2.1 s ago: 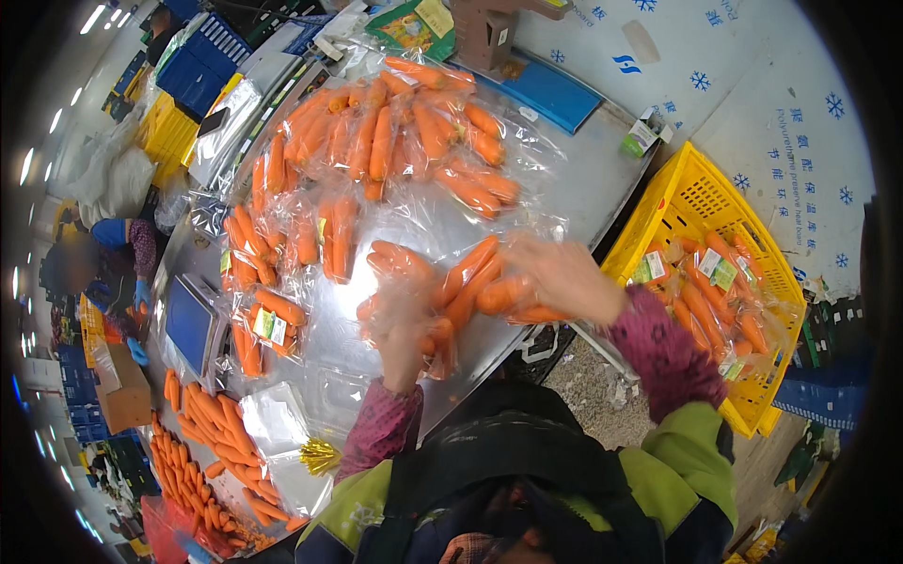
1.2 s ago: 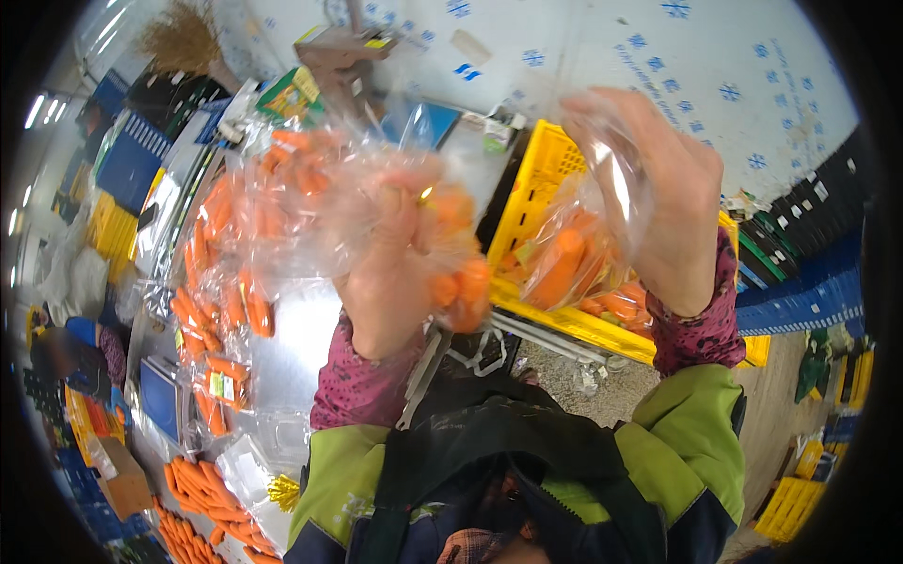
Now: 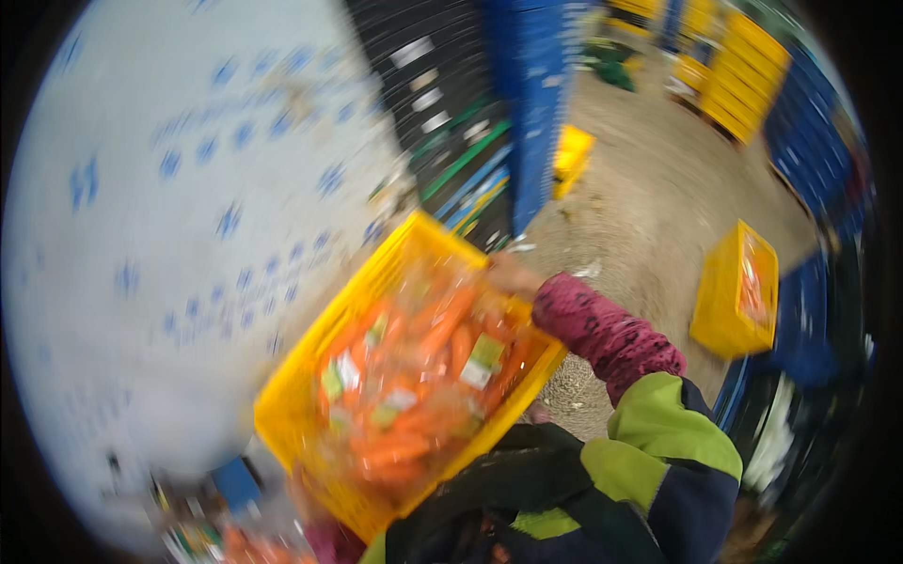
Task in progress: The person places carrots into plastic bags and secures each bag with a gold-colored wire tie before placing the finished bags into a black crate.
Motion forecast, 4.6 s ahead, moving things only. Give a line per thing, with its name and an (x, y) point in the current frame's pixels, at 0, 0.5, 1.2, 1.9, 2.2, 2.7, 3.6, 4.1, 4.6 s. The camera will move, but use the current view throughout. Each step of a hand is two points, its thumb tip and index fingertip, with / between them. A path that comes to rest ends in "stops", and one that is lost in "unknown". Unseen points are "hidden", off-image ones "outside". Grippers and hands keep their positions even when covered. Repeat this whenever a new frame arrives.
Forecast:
yellow crate of bagged carrots: (409, 374) (571, 322) (723, 230) (777, 263) (771, 286) (775, 289) (775, 287) (776, 274) hidden
left hand: (300, 460)/(309, 447) (414, 360)/(418, 366) (662, 154)/(661, 160) (783, 209)/(781, 212) (785, 233)/(785, 230) (766, 222)/(756, 210) (764, 227)/(756, 211) (750, 225)/(742, 215) (689, 279)/(677, 284)
right hand: (476, 273)/(486, 274) (662, 284)/(657, 289) (778, 276)/(775, 281) (798, 328)/(793, 326) (785, 354)/(778, 356) (783, 360)/(775, 362) (781, 354)/(773, 356) (790, 273)/(788, 279) (713, 223)/(713, 227)

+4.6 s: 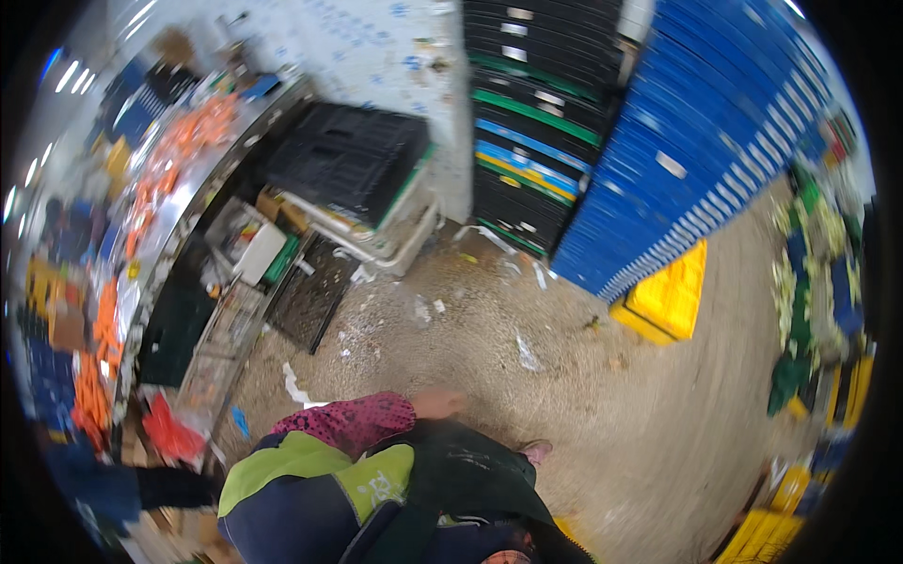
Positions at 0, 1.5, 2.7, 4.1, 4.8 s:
black folding crate: (343, 159) (343, 159) (343, 145) (347, 144) (318, 120)
left hand: (465, 409)/(465, 399) (295, 264)/(296, 260) (343, 154)/(343, 153) (334, 153)/(334, 152) (286, 115)/(300, 100)
right hand: (579, 490)/(574, 493) (336, 166)/(337, 164) (360, 125)/(365, 123) (344, 189)/(347, 190) (333, 143)/(337, 133)

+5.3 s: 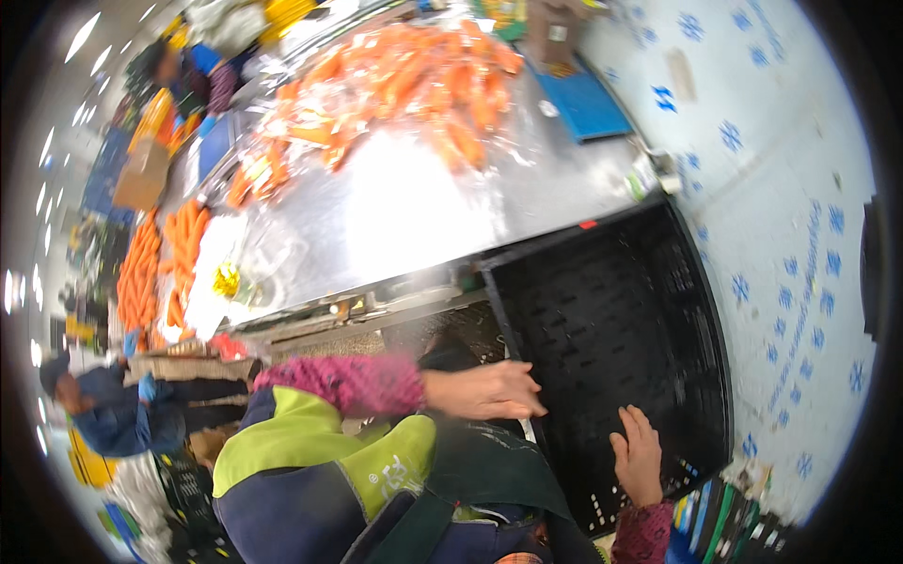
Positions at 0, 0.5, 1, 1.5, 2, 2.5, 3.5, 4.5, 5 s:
clear bag of carrots: (459, 141) (459, 141) (409, 182) (320, 220) (340, 254) (341, 257) (346, 233) (308, 275) (301, 283)
left hand: (522, 414)/(543, 403) (354, 406)/(355, 393) (317, 307)/(336, 295) (323, 246)/(367, 238) (385, 349)/(371, 320) (370, 318)/(371, 314) (336, 283)/(348, 299) (350, 301)/(366, 309) (353, 305)/(364, 310)
right hand: (617, 437)/(625, 412) (471, 224)/(476, 174) (383, 48)/(372, 40) (335, 265)/(338, 263) (361, 328)/(370, 320) (390, 321)/(396, 308) (367, 228)/(369, 222) (224, 253)/(211, 242) (234, 242)/(240, 237)

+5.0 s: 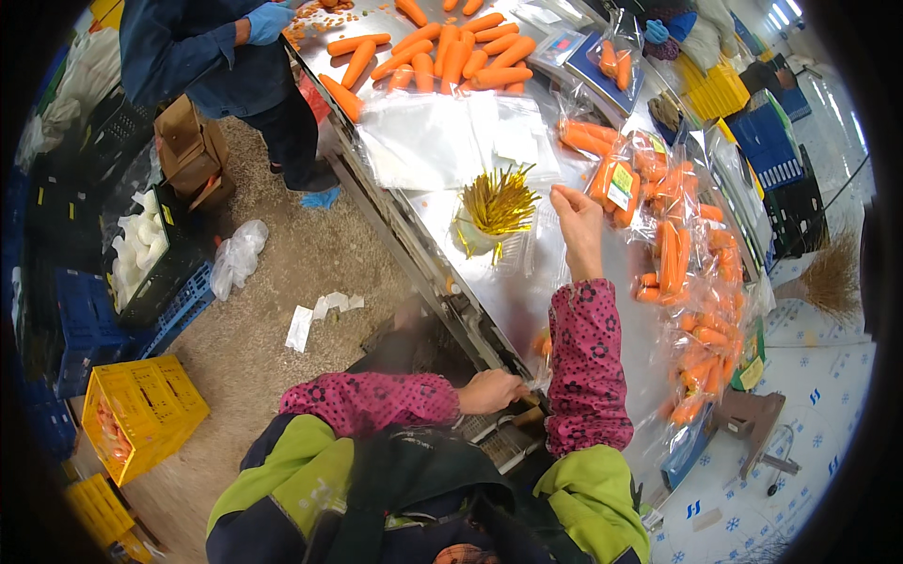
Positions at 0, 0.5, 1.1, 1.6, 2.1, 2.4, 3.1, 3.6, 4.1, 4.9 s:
clear bag of carrots: (543, 343) (563, 335) (563, 337) (572, 342) (570, 352) (570, 353) (635, 447) stops
clear bag of carrots: (673, 258) (673, 258) (673, 258) (673, 258) (673, 258) (673, 258) (673, 258) (673, 258) (620, 281) (558, 337)
gold wire tie: (543, 183) (564, 282) (483, 371) (512, 376) (525, 407) (534, 421) hidden hidden hidden hidden
left hand: (526, 392)/(517, 394) (525, 387)/(516, 400) (498, 376)/(498, 389) (517, 384)/(500, 397) (517, 411)/(512, 413) (536, 416)/(541, 421) (518, 435)/(519, 429) (514, 408)/(517, 408) (564, 330)/(582, 372) (513, 404)/(515, 404)
right hand: (555, 192)/(555, 189) (601, 289)/(602, 292) (500, 383)/(492, 382) (521, 388)/(524, 386) (530, 412)/(533, 414) (534, 426)/(531, 428) (638, 470)/(646, 470) (663, 229)/(692, 225) (650, 336)/(656, 327) (514, 418)/(499, 428)

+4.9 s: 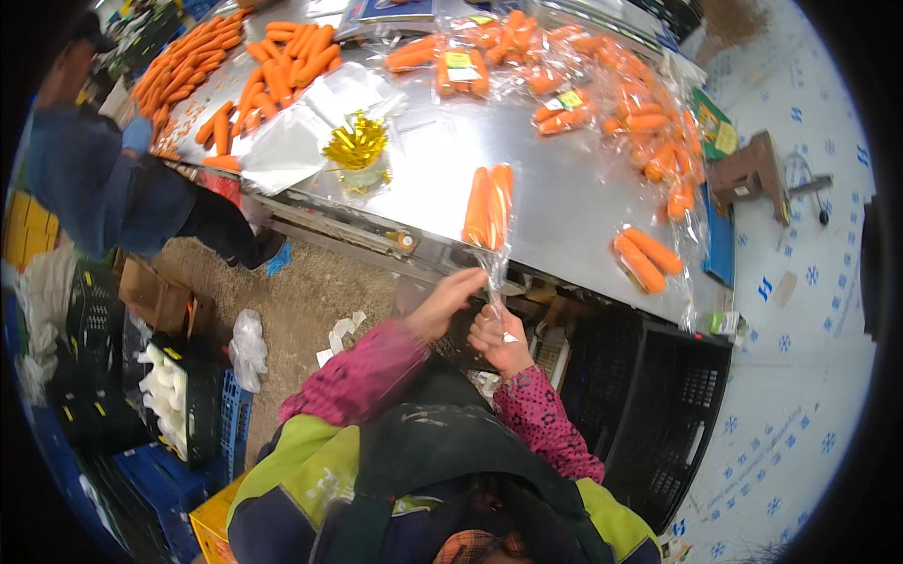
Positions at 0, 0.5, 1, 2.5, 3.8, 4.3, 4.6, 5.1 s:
clear bag of carrots: (488, 207) (501, 210) (512, 213) (492, 211) (544, 220) (595, 253) stops
clear bag of carrots: hidden hidden hidden (480, 37) (480, 37) (460, 26) outside (495, 169)
left hand: (487, 285)/(496, 287) (499, 277)/(509, 283) (462, 277)/(471, 272) (447, 276)/(448, 268) (533, 309)/(535, 295) (476, 279)/(486, 283) (488, 239)/(506, 258) (514, 278)/(530, 283)
right hand: (501, 298)/(492, 314) (498, 297)/(499, 308) (349, 173)/(352, 170) (453, 267)/(455, 258) (620, 255)/(621, 255) (484, 48)/(527, 23) (545, 43)/(547, 38) (524, 303)/(535, 276)

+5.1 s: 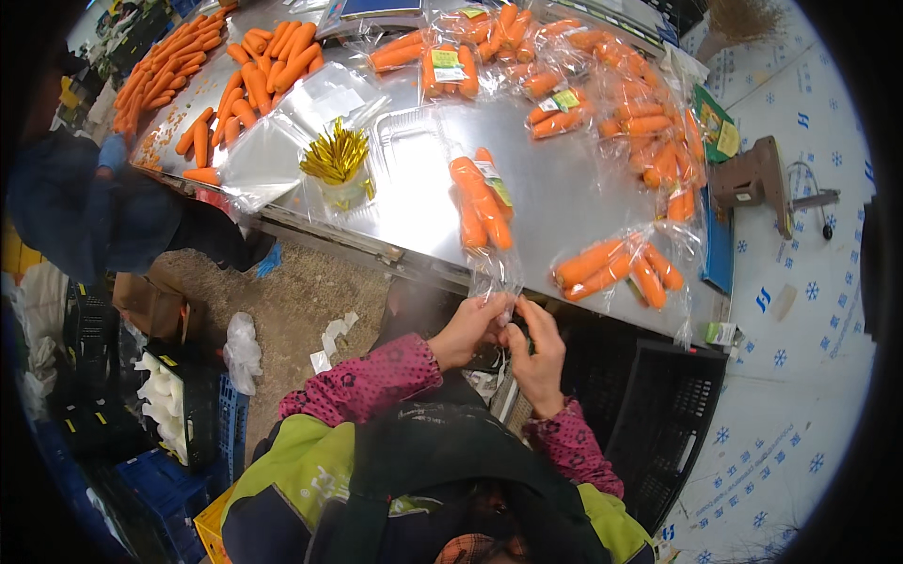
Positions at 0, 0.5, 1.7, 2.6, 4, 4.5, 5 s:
clear bag of carrots: (481, 200) (493, 235) (472, 223) (487, 219) (536, 215) (602, 210) (602, 210)
clear bag of carrots: hidden hidden hidden hidden (556, 149) (567, 158) (508, 218)
left hand: (504, 297)/(521, 300) (497, 299)/(505, 313) (458, 282)/(474, 296) (452, 282)/(456, 294) (534, 316)/(527, 304) (493, 287)/(498, 294) (514, 291)/(517, 285)
right hand: (514, 327)/(526, 300) (497, 302)/(491, 310) (500, 272)/(501, 278) (470, 292)/(465, 289) (625, 244)/(625, 237) (500, 152)/(491, 130) (537, 322)/(541, 297)

